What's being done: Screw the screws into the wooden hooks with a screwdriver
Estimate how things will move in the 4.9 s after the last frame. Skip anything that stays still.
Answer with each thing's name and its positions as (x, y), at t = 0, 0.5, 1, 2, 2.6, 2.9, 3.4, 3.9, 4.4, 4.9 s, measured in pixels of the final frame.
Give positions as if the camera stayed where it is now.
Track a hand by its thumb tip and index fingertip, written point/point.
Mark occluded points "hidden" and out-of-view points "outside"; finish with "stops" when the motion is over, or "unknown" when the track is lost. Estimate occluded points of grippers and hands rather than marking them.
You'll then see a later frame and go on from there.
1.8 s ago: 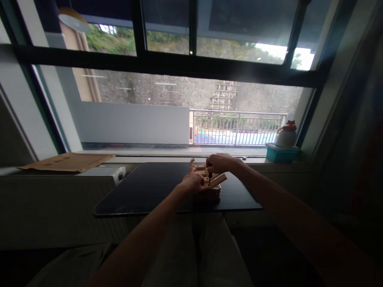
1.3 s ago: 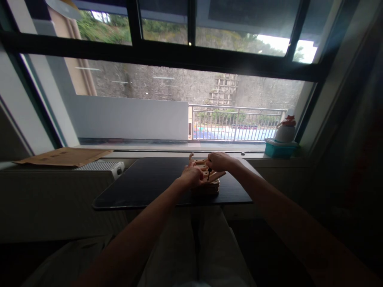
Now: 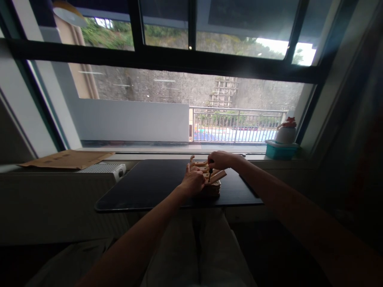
left hand: (206, 183)/(206, 185) (205, 184)/(204, 187) (206, 185)/(205, 187) (205, 183)/(204, 187) (205, 184)/(204, 188) (206, 184)/(206, 186) (207, 183)/(206, 186) (206, 183)/(205, 187) (205, 185)/(209, 183) (198, 166)/(199, 171)

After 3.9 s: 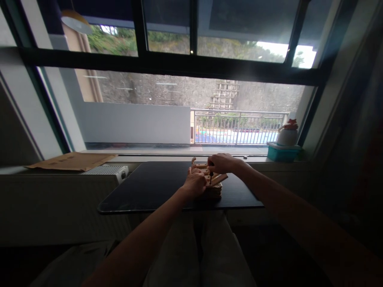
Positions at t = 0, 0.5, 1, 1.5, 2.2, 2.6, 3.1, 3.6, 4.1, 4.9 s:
wooden hook rack: (211, 183) (211, 183) (207, 180) (199, 176) (170, 175) (174, 178) (178, 181) (177, 189) stops
small black-handled screwdriver: (211, 174) (210, 173) (214, 175) (209, 170) (192, 189) (204, 169) (196, 171) (207, 195) (208, 186) (207, 185)
left hand: (207, 185)/(206, 188) (207, 186)/(210, 184) (200, 168)/(200, 172) (188, 168)/(186, 166) (174, 189)/(176, 169) (191, 180)/(188, 174) (177, 164)/(175, 161) (187, 182)/(192, 166) (192, 184)/(196, 167) (188, 189)/(195, 164)
right hand: (208, 170)/(210, 166) (207, 170)/(208, 166) (215, 168)/(217, 170) (207, 164)/(209, 165) (192, 190)/(193, 190) (206, 172)/(204, 170) (197, 173)/(196, 175) (210, 198)/(206, 196) (211, 190)/(206, 184) (211, 188)/(205, 186)

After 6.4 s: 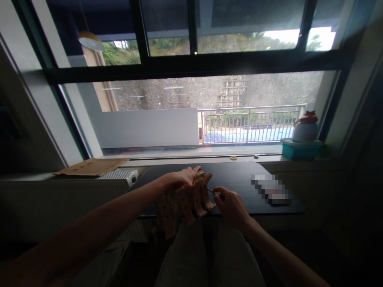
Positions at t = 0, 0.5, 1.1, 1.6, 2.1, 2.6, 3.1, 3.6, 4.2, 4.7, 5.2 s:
left hand: (194, 194)/(201, 166) (194, 194)/(201, 166) (195, 195)/(200, 170) (193, 192)/(200, 170) (192, 192)/(199, 170) (193, 193)/(200, 171) (193, 193)/(200, 170) (194, 191)/(196, 166) (190, 191)/(193, 172) (190, 191)/(192, 171) (189, 191)/(191, 169)
right hand: (216, 193)/(213, 190) (216, 195)/(212, 193) (219, 199)/(211, 196) (218, 196)/(213, 188) (220, 195)/(217, 196) (215, 192)/(214, 192) (219, 197)/(217, 200) (216, 193)/(216, 191) (215, 195)/(212, 194) (214, 193)/(212, 195) (211, 190)/(211, 189)

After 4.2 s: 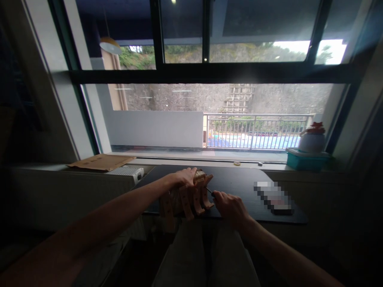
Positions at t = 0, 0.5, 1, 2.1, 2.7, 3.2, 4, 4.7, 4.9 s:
wooden hook rack: (185, 197) (185, 196) (184, 197) (185, 197) (191, 186) (204, 175) stops
small black-handled screwdriver: (214, 194) (213, 191) (214, 193) (213, 190) (217, 183) (225, 173) stops
left hand: (194, 192)/(197, 174) (194, 192)/(197, 173) (193, 192)/(195, 171) (194, 192)/(196, 172) (200, 185)/(201, 166) (213, 172)/(214, 159) stops
right hand: (217, 198)/(215, 197) (217, 196)/(215, 198) (215, 193)/(214, 192) (220, 195)/(213, 193) (218, 186)/(214, 180) (229, 176)/(223, 172) (232, 176)/(223, 172) (229, 173)/(225, 171) (230, 172)/(227, 174)

